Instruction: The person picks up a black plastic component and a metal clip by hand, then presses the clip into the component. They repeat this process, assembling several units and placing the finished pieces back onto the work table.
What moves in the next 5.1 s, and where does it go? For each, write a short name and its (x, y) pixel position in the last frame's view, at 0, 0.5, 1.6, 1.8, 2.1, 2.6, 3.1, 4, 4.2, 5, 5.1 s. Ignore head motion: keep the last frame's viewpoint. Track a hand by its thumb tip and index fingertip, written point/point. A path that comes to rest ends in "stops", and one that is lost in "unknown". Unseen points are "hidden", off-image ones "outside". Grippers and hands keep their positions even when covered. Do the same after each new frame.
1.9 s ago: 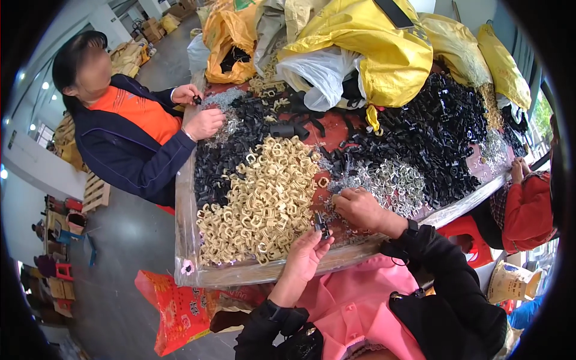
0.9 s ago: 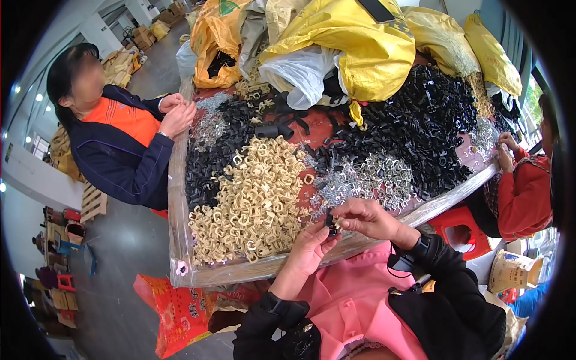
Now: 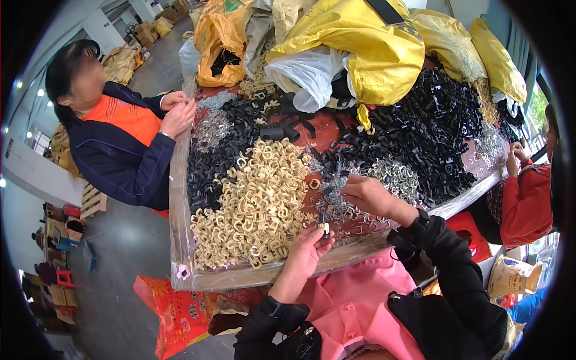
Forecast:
black plastic latch component: (323, 226) (320, 221) (335, 232) (333, 229) (317, 220) (302, 212) (312, 217) (334, 241) (333, 237) hidden hidden
black plastic cylindrical sleeve: (290, 133) (290, 133) (290, 133) (290, 133) (290, 133) (295, 131) (351, 134) (343, 245) (342, 237) (368, 243) (378, 237)
beige ring clip: (325, 230) (322, 225) hidden hidden (314, 226) (301, 218) (311, 222) hidden hidden hidden hidden
left hand: (319, 229)/(325, 227) (315, 227)/(320, 223) (324, 233)/(331, 230) (325, 229)/(334, 228) (310, 225)/(318, 226) (297, 217)/(304, 217) (308, 223)/(311, 216) (329, 239)/(333, 231) (332, 234)/(336, 227) (355, 239)/(356, 223) (362, 238)/(367, 224)
right hand: (347, 200)/(345, 196) (336, 202)/(334, 199) (336, 241)/(336, 228) (335, 238)/(334, 224) (327, 194)/(324, 183) (300, 140)/(300, 127) (341, 135)/(335, 134) (340, 237)/(339, 231) (339, 226)/(337, 222) (360, 264)/(349, 231) (367, 257)/(361, 227)

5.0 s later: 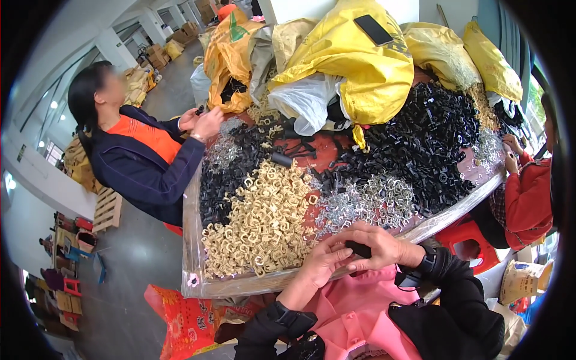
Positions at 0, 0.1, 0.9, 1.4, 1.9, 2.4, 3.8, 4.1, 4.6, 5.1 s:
black plastic latch component: hidden hidden hidden hidden (369, 200) (340, 218) (330, 244) (327, 238) (332, 235) (337, 245)
left hand: (348, 247)/(351, 233) (355, 246)/(360, 233) (321, 197)/(316, 189) (370, 173)/(365, 164) (376, 205)/(375, 193) (330, 215)/(333, 208) (342, 240)/(340, 238) (339, 234)/(337, 234) (329, 236)/(335, 230) (329, 245)/(337, 238)
right hand: (352, 269)/(341, 239) (358, 263)/(352, 235) (376, 230)/(375, 219) (397, 155)/(399, 147) (380, 199)/(376, 194) (342, 229)/(342, 212) (344, 233)/(343, 241) (344, 230)/(343, 236) (346, 234)/(348, 232) (346, 250)/(345, 244)

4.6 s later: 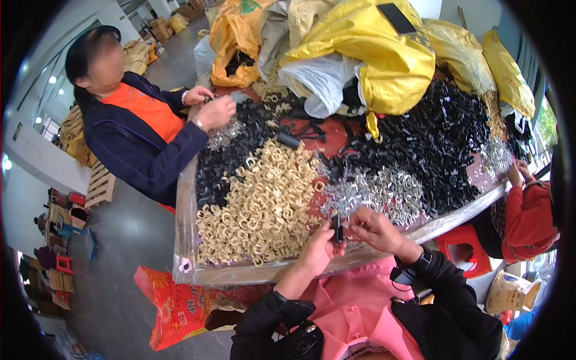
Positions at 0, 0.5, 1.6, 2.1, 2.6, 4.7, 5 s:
black plastic latch component: (337, 229) (343, 240) (333, 229) (330, 231) (330, 233) (320, 232) (327, 234)
silver metal clip: hidden hidden hidden (347, 233) (336, 235) hidden hidden
left hand: (335, 229)/(341, 223) (335, 240)/(343, 232) (325, 233)/(331, 230) (321, 235)/(329, 229) (322, 239)/(328, 232) (316, 239)/(319, 231) (320, 240)/(326, 232)
right hand: (353, 228)/(355, 227) (353, 246)/(353, 240) (395, 197)/(397, 194) (352, 231)/(352, 233) (340, 237)/(341, 238) (330, 247)/(326, 232) (336, 247)/(334, 230)

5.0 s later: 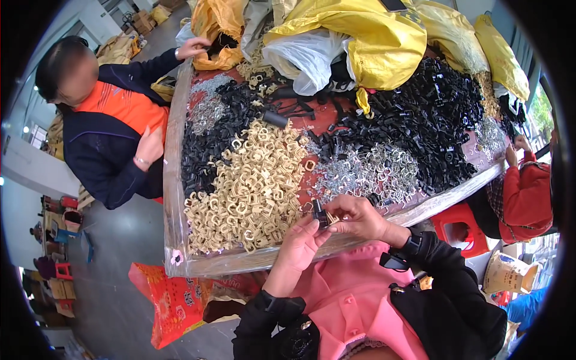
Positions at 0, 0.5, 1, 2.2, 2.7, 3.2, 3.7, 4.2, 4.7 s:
black plastic cylindrical sleeve: (275, 120) (275, 120) (275, 120) (275, 120) (275, 120) (275, 120) (273, 118) (307, 161) (345, 212)
black plastic latch component: (320, 215) (328, 218) (326, 221) (316, 182) (326, 192) (334, 197) (294, 176) (281, 181) (314, 212)
beige ring clip: (331, 218) (334, 220) (326, 225) (319, 186) (327, 198) (332, 202) (293, 183) (278, 188) (311, 213)
left hand: (314, 222)/(320, 213) (321, 225)/(326, 217) (322, 226)/(327, 222) (318, 187)/(318, 182) (326, 200)/(327, 192) (327, 203)/(335, 201) (290, 185)/(298, 183) (272, 187)/(277, 180) (316, 215)/(315, 202)
right hand: (331, 228)/(328, 211) (340, 220)/(342, 216) (334, 214)/(338, 210) (339, 166)/(339, 163) (340, 201)/(336, 195) (338, 208)/(335, 195) (290, 136)/(286, 119) (315, 168)/(301, 149) (345, 225)/(333, 201)

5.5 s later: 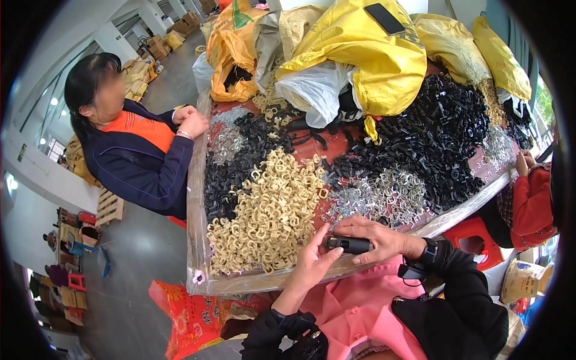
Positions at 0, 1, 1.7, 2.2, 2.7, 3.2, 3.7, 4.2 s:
black plastic cylindrical sleeve: (351, 245) (371, 248) hidden hidden hidden hidden hidden hidden
black plastic latch component: hidden hidden hidden hidden (404, 213) (330, 225) (321, 237) (324, 237)
left hand: (340, 249)/(328, 225) (352, 251)/(349, 228) (391, 226)/(385, 204) (402, 209)/(399, 197) (405, 199)/(409, 200) (322, 225)/(328, 219) (313, 239)/(320, 232) (320, 241)/(324, 233)
right hand: (355, 262)/(339, 229) (366, 261)/(352, 242) (447, 229)/(449, 214) (451, 177)/(455, 166) (413, 221)/(414, 212) (376, 238)/(375, 233) (353, 235)/(355, 232) (352, 233)/(354, 229)

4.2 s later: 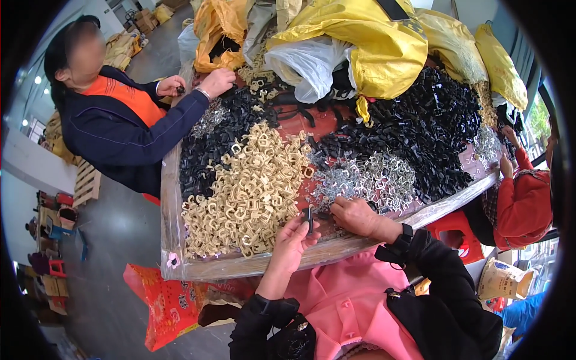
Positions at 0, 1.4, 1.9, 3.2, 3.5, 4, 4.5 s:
black plastic latch component: (309, 220) (336, 214) (341, 225) (330, 217) (332, 219) (332, 220) (340, 213)
silver metal clip: hidden hidden hidden hidden hidden (371, 187) (369, 200)
left hand: (305, 224)/(309, 216) (337, 213)/(339, 203) (331, 222)/(339, 215) (323, 221)/(328, 217) (325, 224)/(330, 220) (324, 224)/(329, 221) (333, 218)/(338, 212)
right hand: (338, 217)/(341, 213) (352, 214)/(353, 217) (353, 231)/(353, 224) (378, 190)/(380, 184) (375, 194)/(378, 188) (375, 190)/(376, 187) (374, 197)/(373, 204)

